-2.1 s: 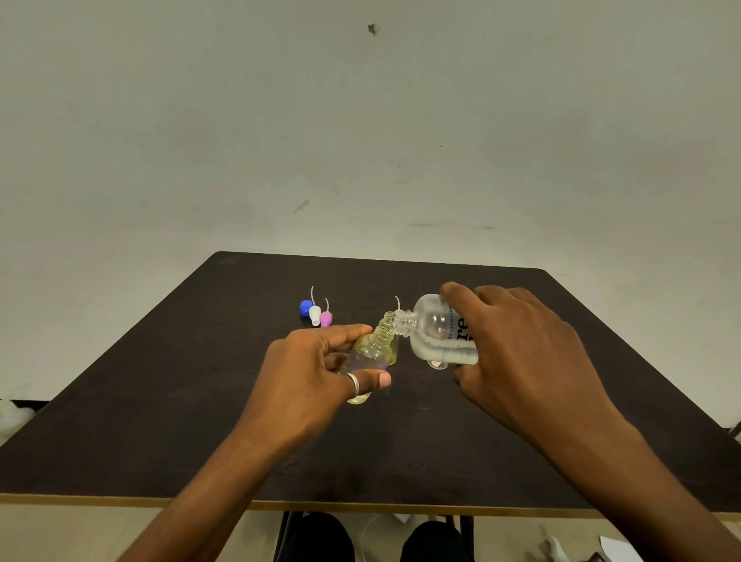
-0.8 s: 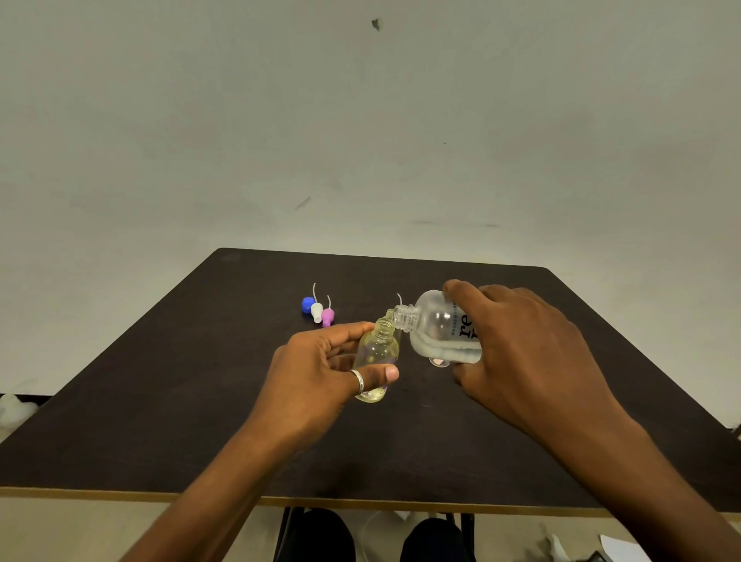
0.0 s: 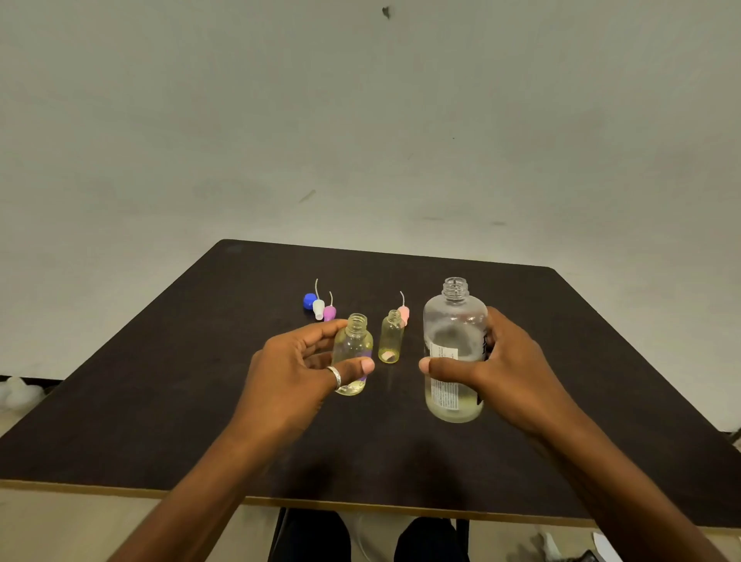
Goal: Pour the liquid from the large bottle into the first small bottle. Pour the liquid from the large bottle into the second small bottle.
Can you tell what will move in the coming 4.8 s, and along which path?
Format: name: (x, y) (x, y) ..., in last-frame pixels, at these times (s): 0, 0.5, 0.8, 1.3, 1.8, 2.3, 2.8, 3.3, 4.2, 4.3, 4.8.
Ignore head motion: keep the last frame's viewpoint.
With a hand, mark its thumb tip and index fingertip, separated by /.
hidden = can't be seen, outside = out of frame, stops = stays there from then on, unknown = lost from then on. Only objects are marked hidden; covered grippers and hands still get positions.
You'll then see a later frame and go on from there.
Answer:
large clear bottle with black lettering: (455, 353) (472, 353) (489, 345) (484, 349) (485, 345) (476, 346) (444, 342) stops
small bottle with purple label: (353, 356) (336, 342) (331, 332) stops
small yellowish bottle: (391, 337) (391, 337) (391, 337) (391, 337) (391, 337) (377, 334) (356, 358) (363, 359) (370, 363) stops
left hand: (371, 372)/(356, 320) (350, 352)/(334, 319) (345, 342)/(328, 314) (347, 339)/(311, 306) (411, 344)/(373, 316) (390, 342)/(373, 314) (374, 368)/(355, 321) (381, 373)/(365, 323) (387, 382)/(380, 327) stops
right hand: (425, 364)/(446, 315) (446, 358)/(468, 318) (461, 348)/(485, 310) (457, 353)/(481, 312) (456, 351)/(482, 311) (448, 357)/(473, 309) (421, 376)/(438, 309) (425, 380)/(436, 309) (436, 376)/(440, 307) (439, 376)/(441, 308) (445, 374)/(444, 303)

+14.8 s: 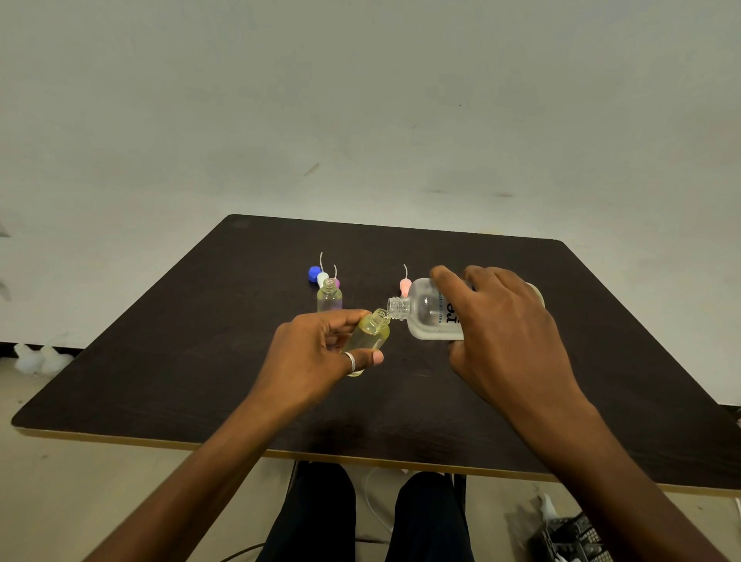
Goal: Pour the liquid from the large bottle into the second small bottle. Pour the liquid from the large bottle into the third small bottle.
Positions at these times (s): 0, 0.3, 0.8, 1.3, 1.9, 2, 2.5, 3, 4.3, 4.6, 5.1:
large clear bottle with black lettering: (447, 309) (447, 309) (441, 312) (460, 328) (496, 308) (496, 307) (499, 305) (504, 300) (448, 311) (444, 310) (441, 306)
small yellowish bottle: (367, 341) (368, 342) (372, 336) (386, 327) (388, 303) (388, 303) (389, 296) stops
small clear bottle: hidden hidden hidden hidden (450, 311) (450, 311) (450, 311) (450, 308) (377, 329) stops
left hand: (381, 356)/(377, 309) (383, 357)/(380, 309) (387, 351)/(379, 306) (394, 339)/(384, 305) (394, 314)/(378, 293) (394, 314)/(376, 294) (430, 339)/(409, 312) (454, 325)/(439, 308) (394, 344)/(373, 292) (394, 345)/(374, 291) (396, 348)/(379, 289)
right hand: (455, 340)/(443, 276) (455, 341)/(442, 275) (439, 343)/(437, 276) (433, 335)/(461, 298) (466, 311)/(495, 278) (467, 310)/(495, 278) (469, 307)/(499, 275) (471, 302)/(502, 269) (429, 343)/(446, 282) (433, 340)/(443, 279) (431, 338)/(440, 267)

